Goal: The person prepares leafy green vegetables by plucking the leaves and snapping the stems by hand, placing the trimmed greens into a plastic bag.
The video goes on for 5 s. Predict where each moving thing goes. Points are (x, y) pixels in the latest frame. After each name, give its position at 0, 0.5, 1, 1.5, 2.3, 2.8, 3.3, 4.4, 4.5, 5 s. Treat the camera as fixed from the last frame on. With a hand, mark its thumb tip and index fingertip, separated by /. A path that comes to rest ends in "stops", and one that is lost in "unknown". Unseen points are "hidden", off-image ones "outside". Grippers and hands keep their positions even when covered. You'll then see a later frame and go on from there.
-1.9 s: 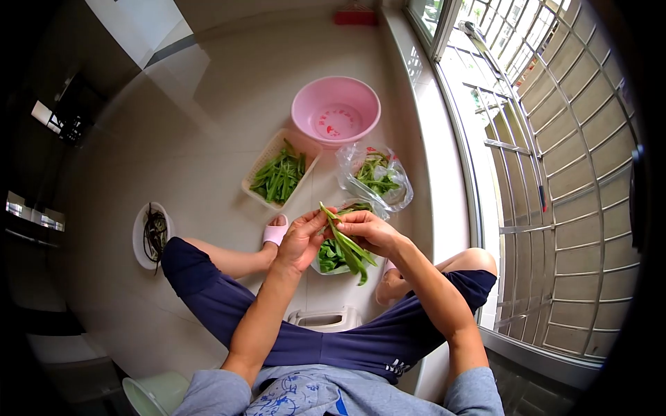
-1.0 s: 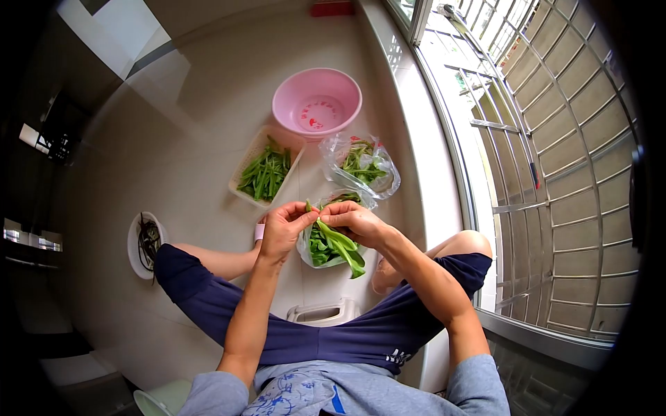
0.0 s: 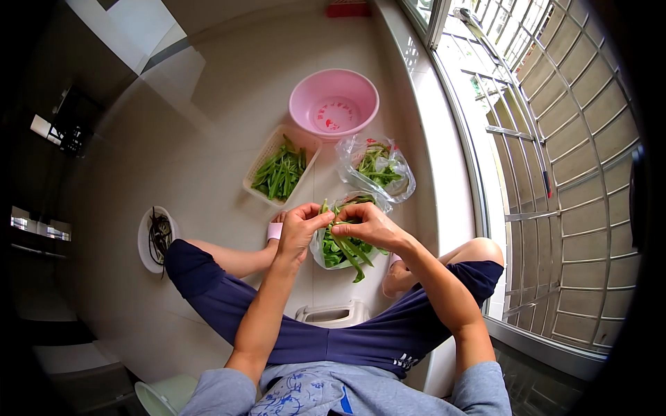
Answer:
leafy green vegetable sprig: (343, 243) (340, 244) (340, 238) (352, 232) (369, 224) (437, 180) (365, 202) hidden hidden hidden
left hand: (330, 215)/(329, 211) (326, 212)/(328, 208) (324, 211)/(330, 206) (324, 210)/(329, 203) (343, 211)/(347, 203) (370, 155)/(365, 159) (276, 167)/(279, 168) (259, 131)/(262, 125) (260, 132)/(262, 126) (269, 132)/(271, 128)
right hand: (335, 227)/(339, 229) (340, 222)/(342, 230) (339, 220)/(340, 231) (353, 208)/(349, 216) (362, 200)/(357, 205) (456, 150)/(449, 151) (363, 180)/(360, 180) (389, 185)/(389, 172) (396, 183)/(406, 161) (383, 177)/(386, 162)

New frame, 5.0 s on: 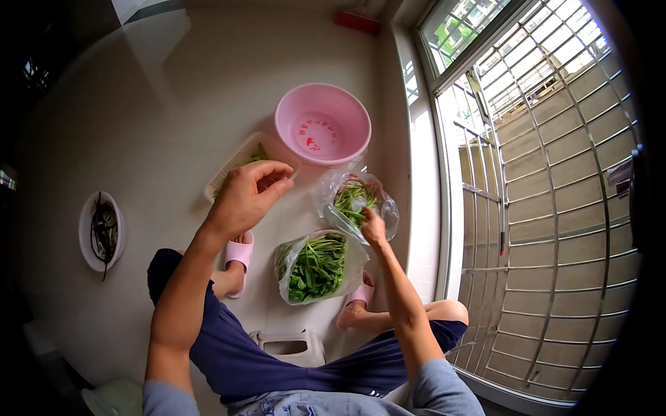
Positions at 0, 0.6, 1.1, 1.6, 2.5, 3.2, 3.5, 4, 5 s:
leafy green vegetable sprig: hidden hidden hidden (347, 272) (343, 272) (359, 277) (358, 274) (336, 291) (335, 289)
left hand: (289, 182)/(287, 173) (289, 188)/(288, 178) (293, 203)/(293, 191) (342, 264)/(338, 253) (339, 247)/(344, 247) (345, 252)/(350, 252) (346, 256)/(349, 256) (349, 265)/(351, 268) (341, 253)/(351, 263)
right hand: (363, 221)/(367, 205) (340, 247)/(337, 243) (314, 257)/(316, 254) (350, 270)/(345, 263) (355, 267)/(350, 259) (360, 262)/(355, 264) (369, 254)/(365, 257) (379, 246)/(377, 249) (385, 246)/(382, 250)

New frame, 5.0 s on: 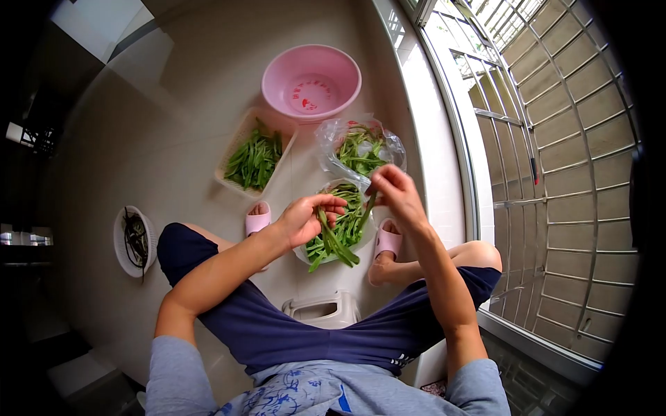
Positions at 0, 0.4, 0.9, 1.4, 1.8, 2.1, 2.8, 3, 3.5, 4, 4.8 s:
leafy green vegetable sprig: (331, 235) (342, 228) (338, 226) (342, 230) (345, 227) (347, 224) (341, 222) (340, 221) (347, 224) (349, 221) (355, 220)
left hand: (330, 195)/(344, 204) (323, 185)/(338, 197) (331, 194)/(334, 193) (337, 202)/(339, 202) (339, 202)/(341, 200) (339, 202)/(343, 199) (332, 191)/(337, 190) (331, 189)/(334, 188) (330, 192)/(336, 188) (336, 190)/(338, 185) (359, 144)/(362, 150)
right hand: (373, 178)/(371, 183) (337, 214)/(337, 215) (345, 211)/(345, 217) (350, 211)/(347, 216) (353, 205)/(350, 214) (353, 203)/(350, 213) (346, 199)/(343, 207) (344, 201)/(341, 208) (344, 204)/(344, 214) (344, 200)/(341, 207) (350, 218)/(351, 215)

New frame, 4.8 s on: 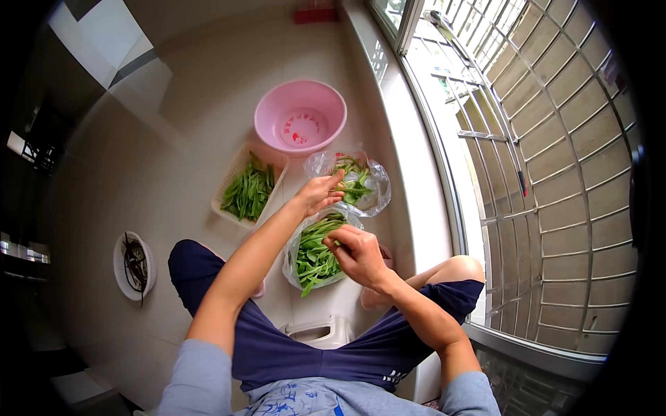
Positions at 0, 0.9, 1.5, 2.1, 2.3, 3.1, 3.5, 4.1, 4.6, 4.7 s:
leafy green vegetable sprig: (335, 243) (266, 213) hidden hidden hidden hidden hidden hidden hidden hidden
leafy green vegetable sprig: hidden hidden hidden hidden hidden (323, 196) (331, 208) (333, 212) (325, 211) (321, 210)
left hand: (340, 175)/(344, 180) (166, 159)/(178, 159) (154, 169)/(161, 166) (195, 167)/(202, 163) (206, 170)/(214, 166) (300, 217)/(305, 218) (306, 220)/(307, 218) (308, 221)/(310, 216) (303, 218)/(303, 212) (303, 218)/(302, 211)
right hand: (330, 242)/(331, 239) (264, 186)/(264, 189) (304, 222)/(304, 224) (318, 270)/(316, 270) (324, 252)/(324, 250) (320, 213)/(317, 208) (330, 218)/(325, 214) (331, 223)/(327, 219) (322, 226)/(314, 223) (323, 223)/(315, 223)

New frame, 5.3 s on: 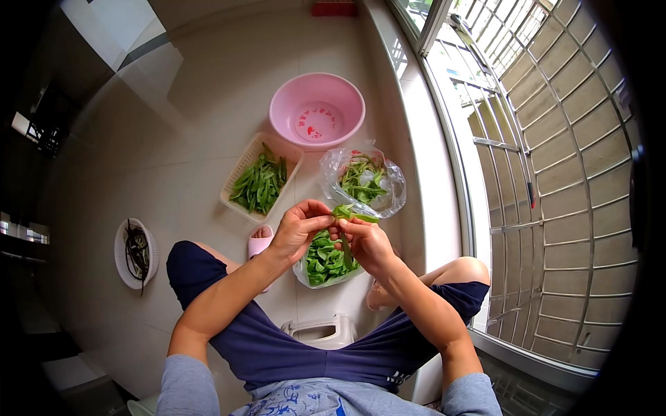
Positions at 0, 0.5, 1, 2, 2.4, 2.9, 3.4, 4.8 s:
leafy green vegetable sprig: (348, 216) (349, 223) (345, 222) (358, 225) (409, 212) (401, 206) (392, 210) (355, 201)
left hand: (328, 218)/(326, 210) (328, 219)/(330, 209) (330, 218)/(329, 206) (340, 222)/(336, 215) (370, 174)/(371, 171) (387, 200)/(390, 193) (376, 209)/(379, 207) (293, 188)/(289, 172)
right hand: (344, 221)/(336, 219) (342, 239)/(340, 249) (353, 219)/(347, 228) (358, 214)/(354, 219) (408, 190)/(401, 194) (408, 189)/(402, 190) (408, 193)/(410, 193) (359, 176)/(353, 174)

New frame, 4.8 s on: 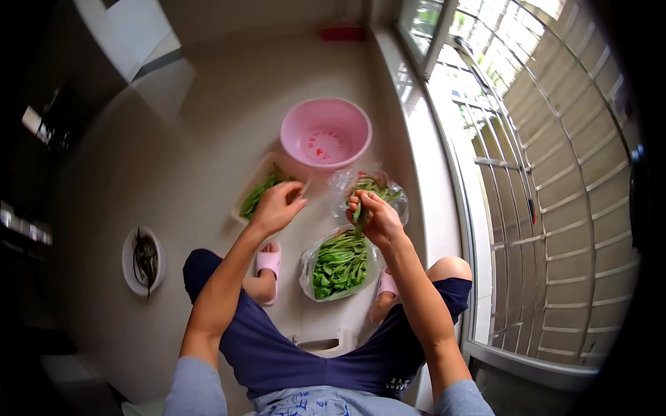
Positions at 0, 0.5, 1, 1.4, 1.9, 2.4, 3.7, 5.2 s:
left hand: (304, 203)/(300, 189) (229, 170)/(224, 158) (242, 173)/(237, 159) (273, 185)/(271, 170) (279, 196)/(278, 185) (309, 251)/(308, 243) (331, 225)/(334, 221) (333, 226)/(337, 222)
right hand: (364, 193)/(359, 191) (260, 171)/(255, 176) (329, 231)/(328, 232) (354, 259)/(354, 250) (349, 258)/(348, 255) (343, 223)/(343, 219) (354, 223)/(353, 217) (355, 220)/(355, 219)

